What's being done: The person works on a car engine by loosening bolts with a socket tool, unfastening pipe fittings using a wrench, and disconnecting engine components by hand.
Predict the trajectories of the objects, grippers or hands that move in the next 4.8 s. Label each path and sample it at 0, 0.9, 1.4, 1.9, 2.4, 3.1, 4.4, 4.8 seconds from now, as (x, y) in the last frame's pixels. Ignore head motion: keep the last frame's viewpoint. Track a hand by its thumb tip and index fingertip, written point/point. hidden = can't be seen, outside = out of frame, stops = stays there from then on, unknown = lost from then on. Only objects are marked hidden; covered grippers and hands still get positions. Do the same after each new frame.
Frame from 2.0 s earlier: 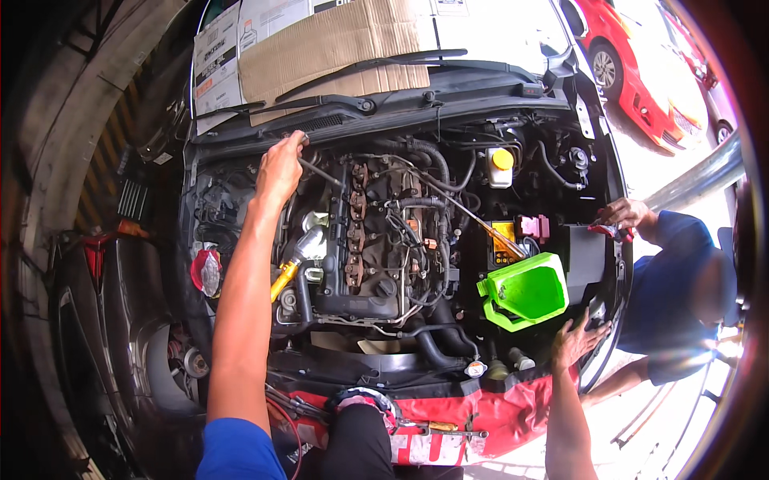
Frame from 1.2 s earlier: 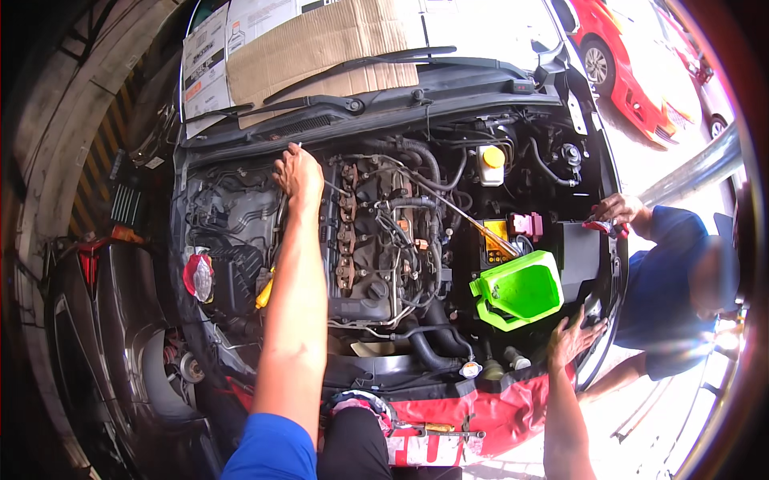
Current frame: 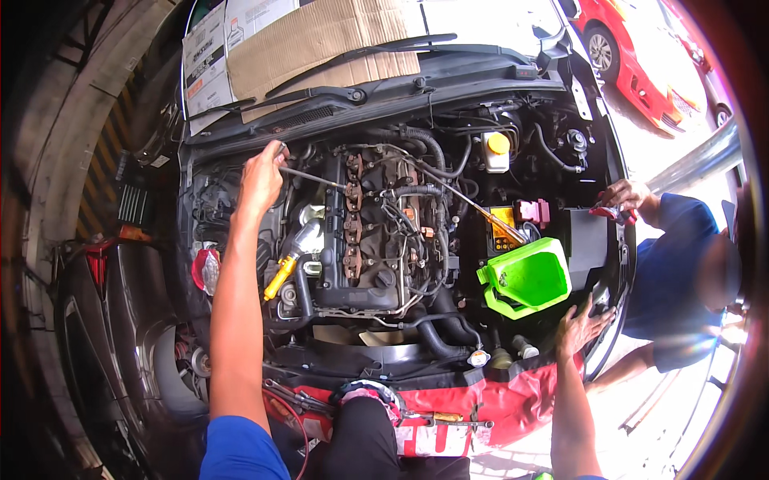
long metal socket tool with handle: (308, 176) (314, 192) (319, 191) (327, 190) (324, 186) (322, 175) (328, 167) (326, 168)
left hand: (278, 155)/(281, 150) (289, 162)/(286, 163) (293, 161)/(297, 167) (308, 153)/(300, 162) (307, 156)/(308, 161) (304, 154)/(299, 148) (318, 141)/(314, 129) (315, 121)/(313, 131)

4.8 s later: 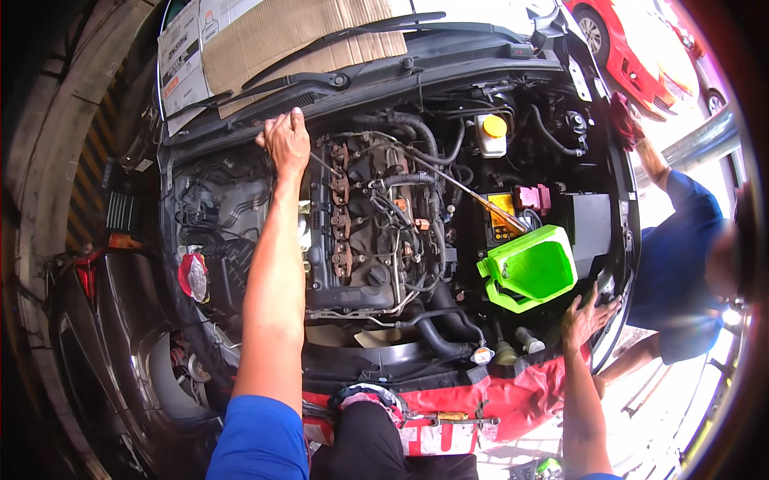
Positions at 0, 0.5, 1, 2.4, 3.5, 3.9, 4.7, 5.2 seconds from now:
long metal socket tool with handle: (316, 158) (305, 155) (306, 186) (331, 184) (304, 152) (310, 166) (331, 166) (320, 157)
left hand: (303, 108)/(301, 119) (286, 129)/(286, 127) (279, 169)/(281, 162) (313, 142)/(291, 144) (271, 135)/(277, 130) (283, 145)/(288, 140) (310, 119)/(295, 125) (297, 114)/(293, 123)

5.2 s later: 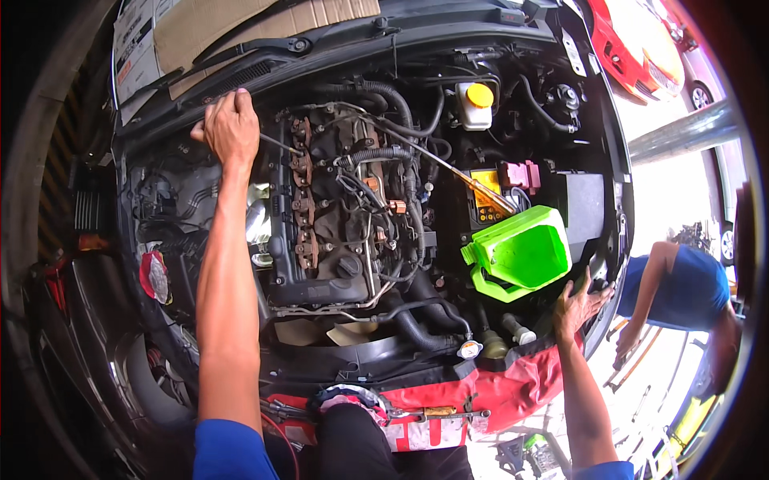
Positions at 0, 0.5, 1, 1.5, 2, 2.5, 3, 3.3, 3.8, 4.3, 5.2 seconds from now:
long metal socket tool with handle: (272, 140) (229, 165) (256, 183) (263, 174) (267, 168) (277, 172) (273, 173) (278, 174) (278, 176) (274, 173) (260, 150)
left hand: (245, 93)/(242, 104) (191, 147)/(195, 142) (222, 166)/(221, 155) (227, 151)/(228, 139) (231, 133)/(231, 122) (244, 139)/(221, 127) (246, 138)/(209, 135) (255, 124)/(223, 132) (257, 126)/(238, 131) (236, 144)/(235, 138) (227, 130)/(227, 122)

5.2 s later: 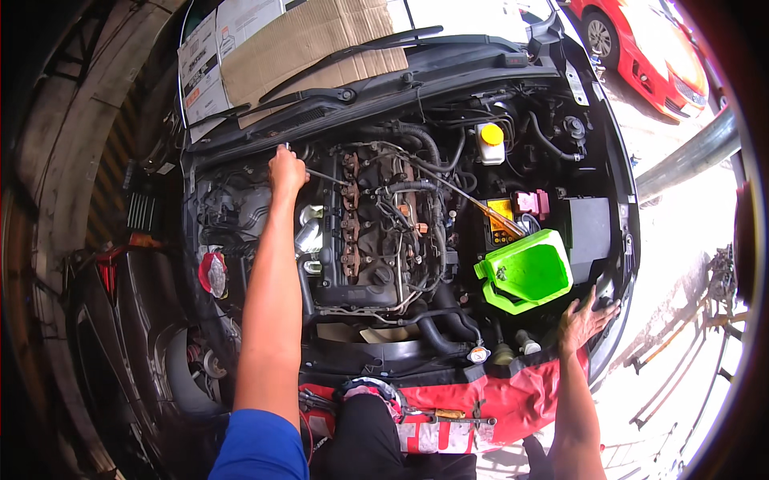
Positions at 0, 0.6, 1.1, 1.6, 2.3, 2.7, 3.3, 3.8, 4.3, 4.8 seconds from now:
long metal socket tool with handle: (317, 174) (323, 174) (330, 168) (325, 168) (326, 337) (451, 431) (495, 405) (501, 410) stops
metal wrench: (476, 425) (476, 425) (476, 425) (476, 425) (476, 425) (476, 425) (476, 425) (482, 415) (475, 439) (424, 419)
left hand: (291, 157)/(291, 150) (290, 145)/(285, 141) (313, 123)/(308, 130) (308, 131)/(309, 136) (257, 318)/(265, 314) (414, 405)/(420, 403) (410, 418)/(416, 412) (335, 400)/(348, 395) (405, 421)/(408, 404) (406, 407)/(413, 398)

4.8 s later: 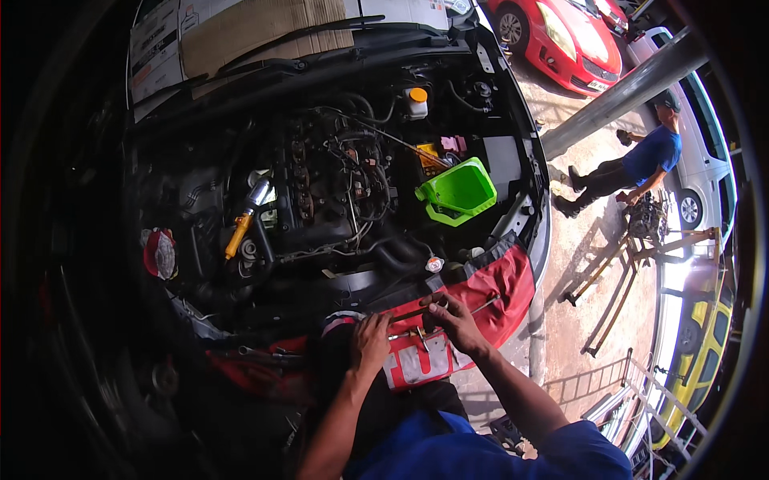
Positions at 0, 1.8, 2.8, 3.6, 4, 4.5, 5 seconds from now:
metal wrench: (411, 314) (306, 138) (299, 141) (292, 138) stops
left hand: (384, 324)/(388, 312) (265, 310)/(258, 308) stops
right hand: (428, 304)/(421, 305) (321, 137)/(324, 136) (309, 136)/(314, 136) (302, 136)/(306, 137) (301, 137)/(304, 137) (302, 133)/(303, 133) (307, 133)/(307, 133)

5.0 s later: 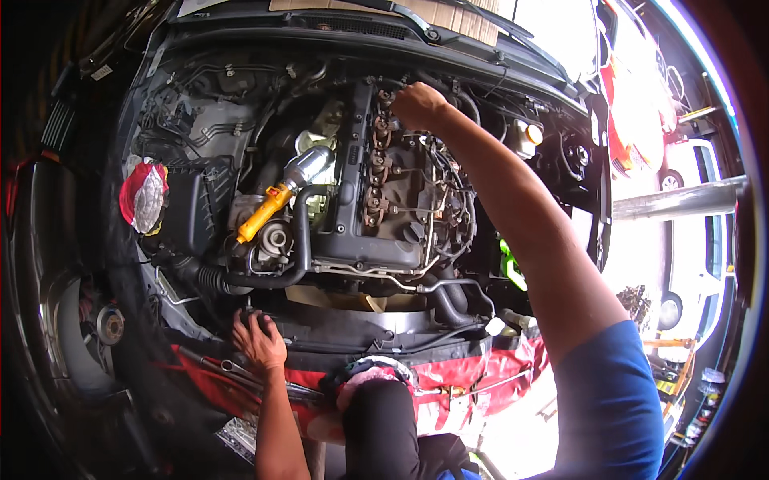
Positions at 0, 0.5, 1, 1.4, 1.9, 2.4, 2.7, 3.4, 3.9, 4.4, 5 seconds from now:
metal wrench: (394, 110) (405, 99) (490, 222) (522, 295) (486, 194) (468, 174) (470, 173) (469, 175) (479, 181) (481, 179) (485, 159)
left hand: (265, 318)/(257, 313) (267, 318)/(261, 314) (259, 318)/(248, 314) (345, 250)/(324, 227) (357, 195)/(339, 177) (360, 196)/(341, 179) (359, 197)/(340, 180) (365, 197)/(340, 179) (375, 195)/(346, 176) (362, 198)/(336, 178) (366, 197)/(341, 178)
right hand: (409, 118)/(408, 118) (415, 110)/(417, 111) (505, 243)/(503, 265) (530, 317)/(521, 329) (494, 204)/(496, 210) (476, 177)/(474, 191) (473, 182)/(469, 176) (468, 170)/(475, 186) (473, 167)/(481, 182) (480, 178)/(484, 188) (490, 171)/(494, 169)

